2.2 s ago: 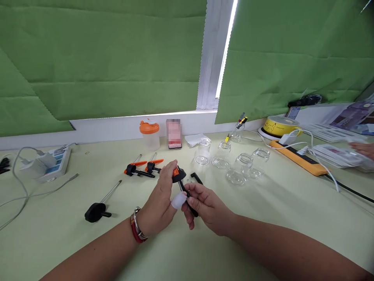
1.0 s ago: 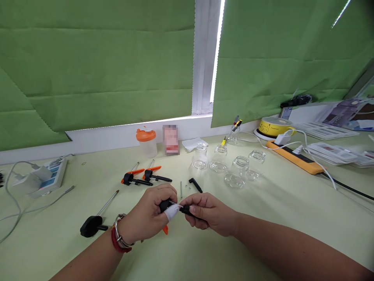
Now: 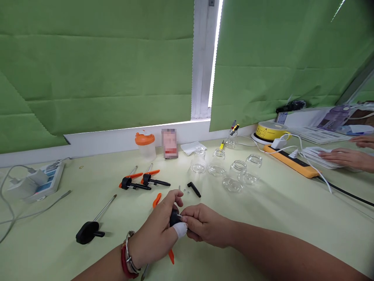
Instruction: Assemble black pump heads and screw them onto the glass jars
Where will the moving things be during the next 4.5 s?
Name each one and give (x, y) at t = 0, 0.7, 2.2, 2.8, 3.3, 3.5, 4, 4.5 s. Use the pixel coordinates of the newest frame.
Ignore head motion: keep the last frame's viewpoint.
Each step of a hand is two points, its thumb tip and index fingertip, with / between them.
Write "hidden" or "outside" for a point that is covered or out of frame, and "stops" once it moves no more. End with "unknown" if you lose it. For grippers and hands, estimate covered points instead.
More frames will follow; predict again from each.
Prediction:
black pump head with orange lever and nozzle: (175, 219) (183, 196) (182, 206) (183, 207) (178, 203) (184, 214) (177, 219) (179, 231)
left hand: (181, 224)/(185, 197) (197, 228)/(181, 185) (198, 246)/(191, 196) (191, 242)/(189, 197) (195, 248)/(189, 193) (191, 242)/(190, 194) (186, 234)/(184, 198) (182, 214)/(187, 214)
right hand: (181, 218)/(190, 232) (186, 198)/(186, 210) (180, 209)/(181, 223) (179, 212)/(176, 226) (179, 214)/(180, 225) (178, 216)/(178, 226) (190, 191)/(188, 195) (192, 204)/(192, 207)

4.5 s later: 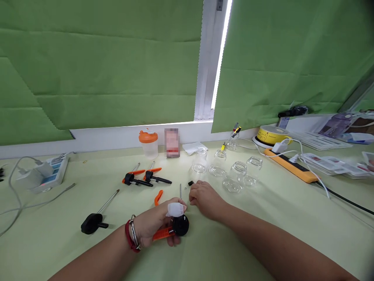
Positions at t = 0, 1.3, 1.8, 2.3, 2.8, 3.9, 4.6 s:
right hand: (192, 202)/(192, 205) (184, 218)/(184, 216) (183, 222)/(185, 217) (184, 223)/(186, 217) (184, 223)/(184, 217) (184, 226)/(188, 217) (184, 226)/(188, 218)

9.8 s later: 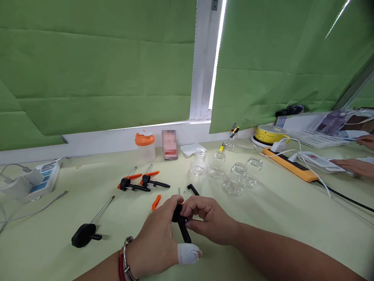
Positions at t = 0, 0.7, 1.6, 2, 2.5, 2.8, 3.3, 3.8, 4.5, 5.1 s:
black pump head with orange lever and nozzle: (178, 215) (173, 209) (168, 198) (165, 194) (173, 176) (165, 182) (164, 178) stops
black pump head with metal rod: (84, 235) (84, 235) (84, 235) (84, 235) (84, 235) (84, 235) (79, 238) (105, 223) (144, 219) (162, 207)
orange plastic lever: (155, 203) (155, 203) (155, 203) (155, 203) (155, 203) (155, 203) (155, 203) (155, 203) (187, 182) (197, 179)
left hand: (197, 254)/(188, 204) (188, 218)/(178, 191) (176, 198)/(171, 194) (172, 201)/(170, 189) (150, 180)/(150, 174) (107, 189)/(100, 191) (98, 220)/(98, 217) (130, 206)/(131, 209) (164, 199)/(171, 202) (173, 221)/(174, 205)
right hand: (188, 228)/(187, 219) (190, 219)/(188, 219) (200, 182)/(199, 182) (192, 197)/(188, 194) (200, 184)/(200, 181) (187, 182)/(186, 183) (183, 179)/(181, 180) (164, 197)/(169, 198) (189, 191)/(188, 191) (192, 188)/(194, 193)

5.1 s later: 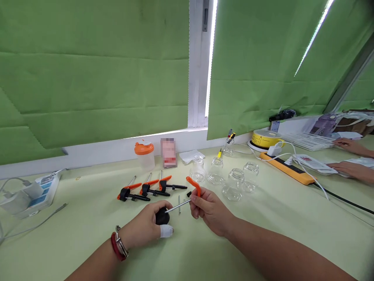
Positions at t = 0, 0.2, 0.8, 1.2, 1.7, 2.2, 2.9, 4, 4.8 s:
black pump head with metal rod: (162, 216) (159, 204) (158, 203) (159, 204) (167, 216) (168, 223) (174, 228) (162, 208) (173, 219)
orange plastic lever: (196, 186) (197, 182) (192, 189) (192, 189) (186, 209) (184, 215) (182, 227) (171, 200) (181, 209)
thin metal pin: (179, 205) (179, 205) (179, 205) (179, 205) (179, 205) (179, 205) (179, 205) (172, 242) (178, 224)
left hand: (173, 230)/(174, 213) (170, 212)/(168, 198) (170, 207)/(166, 196) (170, 208)/(166, 196) (182, 225)/(177, 210) (184, 234)/(179, 217) (177, 222)/(184, 219) (158, 194)/(168, 196) (172, 202)/(182, 206)
right hand: (191, 196)/(193, 200) (194, 191)/(194, 194) (192, 199)/(187, 196) (194, 198)/(189, 196) (191, 222)/(189, 222) (190, 231)/(186, 231) (189, 249)/(190, 246) (184, 274)/(183, 276) (184, 255)/(177, 262)

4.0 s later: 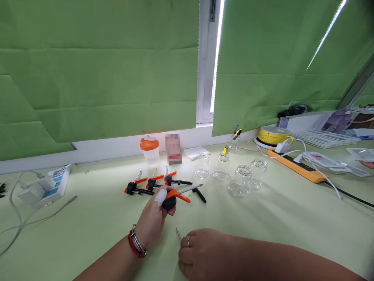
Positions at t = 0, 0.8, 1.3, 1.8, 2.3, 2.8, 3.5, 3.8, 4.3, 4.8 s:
black pump head with metal rod: (169, 202) (181, 212) (189, 223) (191, 226) (189, 221) (187, 227) (173, 201) (170, 197) (169, 195) (168, 199)
orange plastic lever: (177, 194) (187, 204) (198, 216) (200, 219) (195, 217) (180, 223) (176, 193) (174, 188) (173, 184) (172, 184)
black plastic nozzle tube: (199, 194) (199, 194) (199, 194) (199, 194) (199, 194) (199, 194) (199, 194) (202, 191) (193, 204) (191, 204)
thin metal pin: (179, 235) (186, 218) (190, 206) (193, 206) hidden hidden hidden hidden hidden hidden
left hand: (165, 188)/(174, 191) (178, 197)/(188, 200) (189, 206)/(196, 215) (189, 207)/(196, 220) (187, 204)/(194, 215) (197, 237)/(205, 222) (180, 203)/(179, 203) (177, 196)/(175, 197) (176, 194)/(176, 192) (181, 204)/(175, 193)
right hand: (191, 266)/(190, 268) (192, 248)/(185, 254) (192, 200)/(191, 197) (191, 208)/(191, 201) (188, 227)/(185, 223) (191, 231)/(178, 223) (202, 183)/(201, 184) (201, 193)/(204, 194) (193, 206)/(192, 207) (193, 207)/(192, 209)

